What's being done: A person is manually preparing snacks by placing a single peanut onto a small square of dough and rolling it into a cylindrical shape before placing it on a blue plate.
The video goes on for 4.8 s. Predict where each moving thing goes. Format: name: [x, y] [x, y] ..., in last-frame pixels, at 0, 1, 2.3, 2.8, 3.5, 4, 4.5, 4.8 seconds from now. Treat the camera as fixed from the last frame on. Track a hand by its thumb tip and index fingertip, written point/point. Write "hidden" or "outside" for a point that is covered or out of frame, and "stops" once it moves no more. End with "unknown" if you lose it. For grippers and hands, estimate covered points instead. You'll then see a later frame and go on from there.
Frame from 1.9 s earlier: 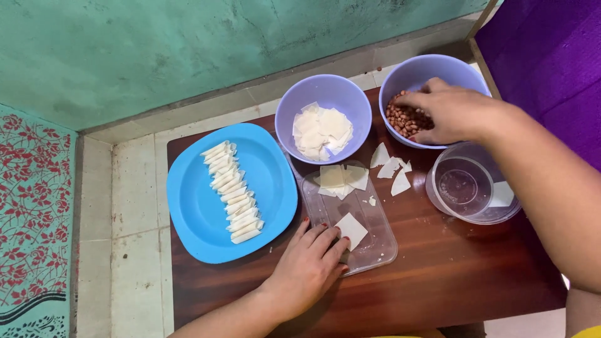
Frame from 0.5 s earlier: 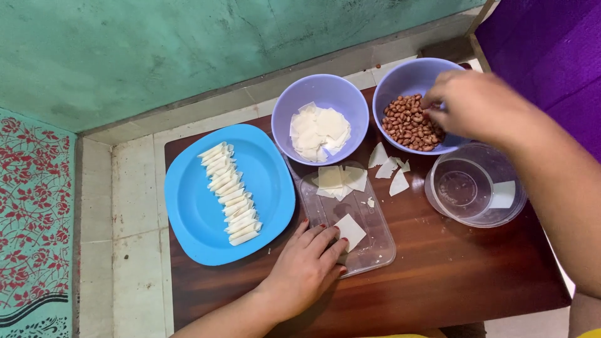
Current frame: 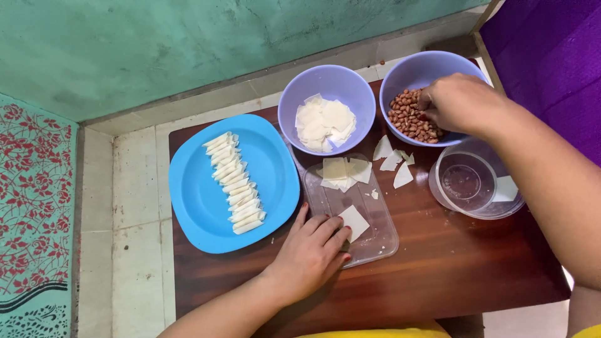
dough square (rolled into a snack): [354, 223] [344, 206] stops
left hand: [348, 254]/[348, 232] [352, 239]/[349, 215] [351, 229]/[347, 221] [349, 224]/[348, 220] [349, 225]/[347, 219] [349, 224]/[348, 222] [350, 223]/[348, 219] [348, 222]/[346, 217]
right hand: [430, 114]/[426, 113] [359, 222]/[358, 223] [356, 224]/[358, 221] [357, 227]/[358, 221] [356, 220]/[362, 221] [356, 220]/[365, 220] [363, 214]/[362, 221] [367, 214]/[358, 217]

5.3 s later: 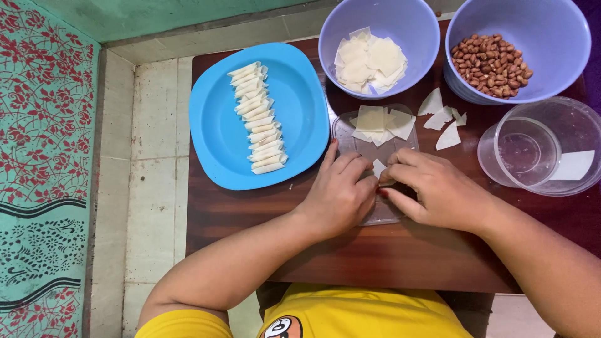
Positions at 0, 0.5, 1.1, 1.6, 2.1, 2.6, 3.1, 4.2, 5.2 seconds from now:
right hand: [387, 190]/[391, 184] [388, 183]/[393, 184] [396, 176]/[387, 176] [389, 182]/[387, 175] [386, 187]/[390, 180] [387, 182]/[390, 180] stops

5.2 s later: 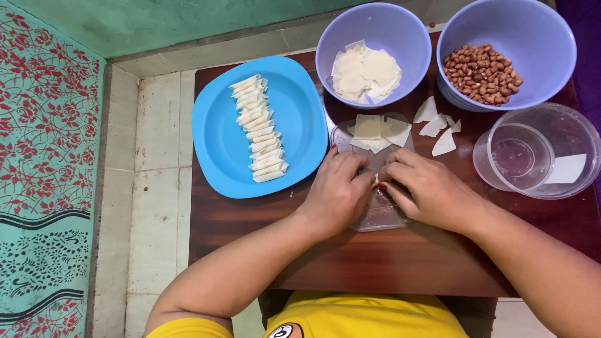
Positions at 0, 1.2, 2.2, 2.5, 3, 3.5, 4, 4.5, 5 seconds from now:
dough square (rolled into a snack): [376, 179] [377, 188] [375, 193] [371, 195] [369, 196] [373, 195] [371, 192] [365, 196] [371, 192]
left hand: [373, 182]/[371, 177] [373, 198]/[370, 164] [370, 198]/[371, 187] [375, 202]/[374, 185] [372, 201]/[374, 168] [376, 204]/[380, 192] [369, 195]/[370, 190] [375, 199]/[375, 185] [370, 197]/[373, 179]
right hand: [383, 185]/[387, 182] [379, 191]/[376, 190] [379, 193]/[368, 193] [379, 193]/[372, 195] [381, 196]/[377, 193] [382, 194]/[377, 193] [377, 194]/[371, 188] [381, 193]/[376, 197] [378, 197]/[370, 188]

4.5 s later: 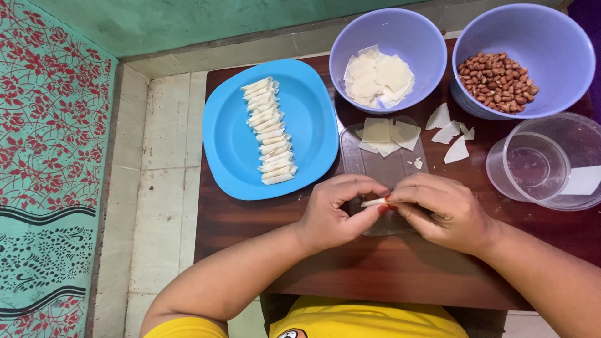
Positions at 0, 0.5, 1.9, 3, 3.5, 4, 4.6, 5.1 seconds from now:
dough square (rolled into a snack): [377, 202] [383, 198] [265, 137] [281, 156] [284, 155] stops
left hand: [387, 205]/[387, 191] [382, 203]/[386, 184] [254, 148]/[268, 132] [273, 160]/[284, 156] [272, 160]/[281, 155] [270, 159]/[281, 154] [270, 159]/[281, 154] [265, 159]/[280, 156]
right hand: [393, 200]/[388, 203] [390, 204]/[382, 194] [398, 194]/[395, 179] [399, 191]/[394, 179] [399, 192]/[393, 182] [399, 192]/[394, 185] [401, 190]/[395, 184] [403, 189]/[396, 183]

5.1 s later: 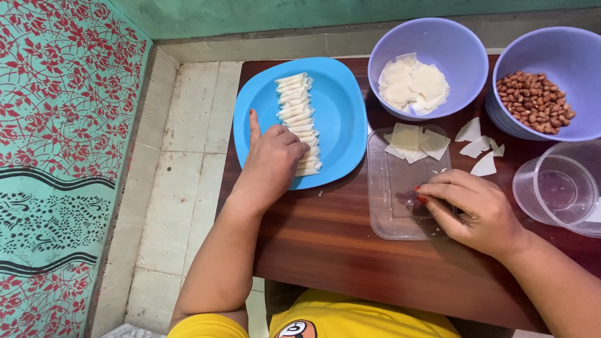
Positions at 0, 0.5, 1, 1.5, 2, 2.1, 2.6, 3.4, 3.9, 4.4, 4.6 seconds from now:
torn dough square: hidden hidden hidden hidden hidden hidden hidden [410, 186] [404, 185] [410, 181] [414, 172]
left hand: [290, 152]/[305, 151] [292, 153]/[305, 147] [291, 150]/[305, 148] [290, 147]/[300, 146] [367, 127]/[362, 125] [383, 94]/[376, 101] [401, 79]/[404, 72] [404, 187]/[415, 162] [393, 181]/[401, 175] [387, 184]/[399, 182] [384, 185]/[397, 183]
right hand: [427, 197]/[420, 191] [436, 190]/[425, 183] [468, 169]/[453, 155] [445, 181]/[426, 159] [419, 184]/[414, 168] [417, 185]/[412, 170] [424, 186]/[417, 174] [429, 188]/[435, 158] [429, 180]/[425, 166] [438, 173]/[433, 158] [438, 172]/[433, 157]

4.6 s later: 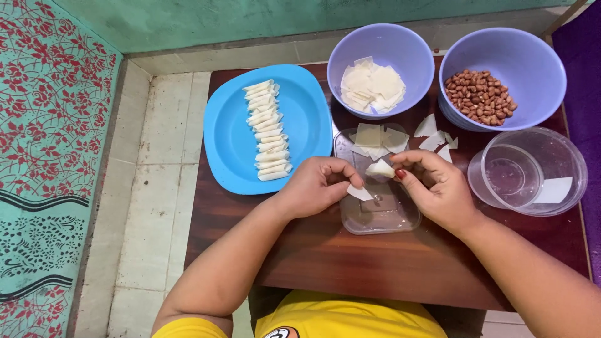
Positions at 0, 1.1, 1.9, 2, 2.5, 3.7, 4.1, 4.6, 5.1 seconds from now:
torn dough square: [378, 171] [375, 208] [379, 150] [379, 150] [379, 150] hidden hidden hidden hidden
thin white dough square: hidden hidden hidden hidden hidden [378, 150] [364, 183] [362, 193] [380, 185]
left hand: [351, 185]/[362, 182] [368, 201]/[373, 200] [360, 84]/[365, 83] [370, 95]/[378, 94] [386, 68]/[393, 69] [361, 132]/[372, 116] [355, 170]/[356, 154] [359, 175]/[363, 160] [353, 203]/[350, 195]
right hand: [399, 169]/[393, 155] [383, 199]/[373, 187] [382, 192]/[375, 175] [384, 191]/[376, 176] [380, 192]/[373, 180] [391, 178]/[393, 156] [394, 173]/[387, 156] [377, 187]/[376, 169] [394, 182]/[383, 166]

